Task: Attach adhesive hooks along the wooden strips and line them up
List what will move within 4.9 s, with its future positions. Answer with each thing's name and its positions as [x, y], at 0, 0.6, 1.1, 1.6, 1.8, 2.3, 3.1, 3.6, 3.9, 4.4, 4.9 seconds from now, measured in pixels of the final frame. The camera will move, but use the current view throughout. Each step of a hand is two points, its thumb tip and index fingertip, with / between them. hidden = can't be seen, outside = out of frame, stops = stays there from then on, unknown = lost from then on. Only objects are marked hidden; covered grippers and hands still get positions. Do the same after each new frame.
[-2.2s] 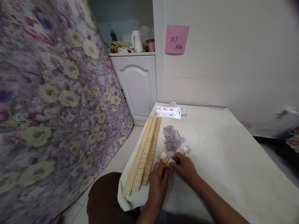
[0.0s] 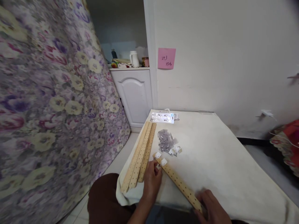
perforated wooden strip: [181, 185] [180, 182] stops
white adhesive hook: [164, 162] [162, 158] [162, 155] stops
white adhesive hook: [178, 149] [178, 149] [178, 149] [178, 149] [178, 149] [178, 149] [186, 151] [184, 154] [179, 160] stops
left hand: [160, 168]/[159, 164] [160, 169]/[159, 164] [159, 170]/[159, 164] [159, 169]/[159, 165] [160, 169]/[159, 164] [160, 167]/[160, 163] [177, 162]/[177, 158] [182, 158]/[181, 161] [176, 167]/[177, 170] [177, 166]/[176, 171] [178, 166]/[177, 166]

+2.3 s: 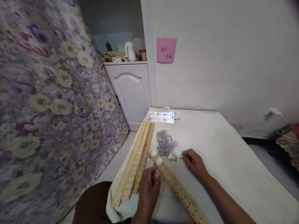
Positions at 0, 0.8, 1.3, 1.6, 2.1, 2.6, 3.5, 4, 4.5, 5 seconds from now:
white adhesive hook: [178, 155] [188, 159] [186, 164] [180, 171] [178, 170] [179, 170] [167, 172] stops
left hand: [158, 177]/[157, 172] [178, 173]/[178, 166] [183, 169]/[182, 172] [176, 179]/[177, 183] [177, 177]/[176, 183] [178, 177]/[177, 176] [163, 177]/[165, 178] stops
right hand: [185, 157]/[183, 156] [190, 159]/[187, 159] [188, 168]/[183, 162] [183, 170]/[180, 165] [180, 179]/[175, 171] [181, 172]/[177, 167] [171, 173]/[167, 170] [170, 173]/[166, 169] stops

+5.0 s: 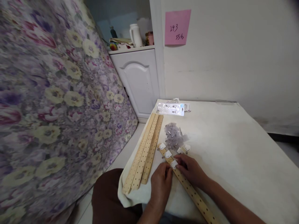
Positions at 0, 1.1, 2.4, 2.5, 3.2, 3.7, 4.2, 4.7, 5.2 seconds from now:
white adhesive hook: [187, 147] [187, 147] [187, 147] [187, 147] [187, 147] [187, 147] [186, 151] [188, 153] [190, 173]
left hand: [170, 169]/[172, 170] [170, 168]/[172, 171] [170, 169]/[172, 172] [170, 169]/[172, 172] [170, 170]/[172, 173] [171, 171]/[171, 169] [166, 173]/[165, 169] [168, 175]/[167, 172] [185, 183]/[187, 179]
right hand: [179, 166]/[174, 160] [178, 168]/[172, 166] [179, 167]/[173, 166] [178, 167]/[173, 166] [181, 169]/[173, 164] [193, 155]/[189, 153] [188, 157]/[186, 156] [190, 156]/[190, 157] [193, 177]/[195, 178]

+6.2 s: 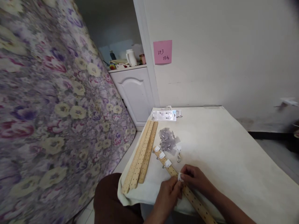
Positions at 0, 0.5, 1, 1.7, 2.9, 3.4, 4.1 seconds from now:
white adhesive hook: [167, 164] [167, 164] [168, 163] [174, 170] [173, 173] stops
white adhesive hook: [180, 177] [190, 157] stops
left hand: [181, 180]/[182, 191] [159, 169]/[159, 165] [164, 168]/[166, 169] [171, 176]/[171, 178] [158, 161]/[161, 162] [159, 163]/[161, 165] [159, 164]/[161, 166]
right hand: [181, 174]/[184, 177] [193, 158]/[192, 155] [190, 161]/[189, 160] [189, 161]/[188, 161] [166, 156]/[162, 155] [166, 159]/[162, 157] [166, 159]/[163, 159]

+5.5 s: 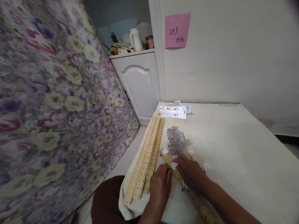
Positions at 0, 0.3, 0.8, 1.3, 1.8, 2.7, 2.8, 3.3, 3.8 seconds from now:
left hand: [170, 170]/[173, 172] [170, 170]/[172, 172] [171, 171]/[172, 171] [171, 178]/[170, 176] [183, 194]/[183, 192] [184, 192]/[186, 192] [184, 192]/[186, 191] [184, 193]/[186, 192] [183, 193]/[184, 193]
right hand: [178, 166]/[175, 167] [179, 166]/[175, 166] [182, 164]/[176, 160] [190, 173]/[186, 175] [194, 184]/[187, 181] [195, 187]/[189, 183] [195, 187]/[189, 183] [196, 186]/[189, 183] [202, 179]/[196, 172]

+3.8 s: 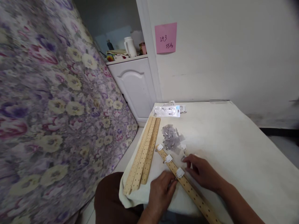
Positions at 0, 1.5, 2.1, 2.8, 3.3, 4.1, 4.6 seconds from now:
white adhesive hook: hidden [193, 182] [194, 190] [196, 191] [195, 191] [195, 189] [194, 188]
left hand: [175, 181]/[176, 182] [182, 198]/[183, 197] [189, 200]/[191, 200] [190, 202]/[192, 203] stops
right hand: [190, 168]/[185, 163] [196, 181]/[194, 177] [197, 189]/[193, 186] [199, 189]/[196, 189] [199, 190]/[195, 189] [196, 191]/[193, 185] [195, 191]/[191, 182]

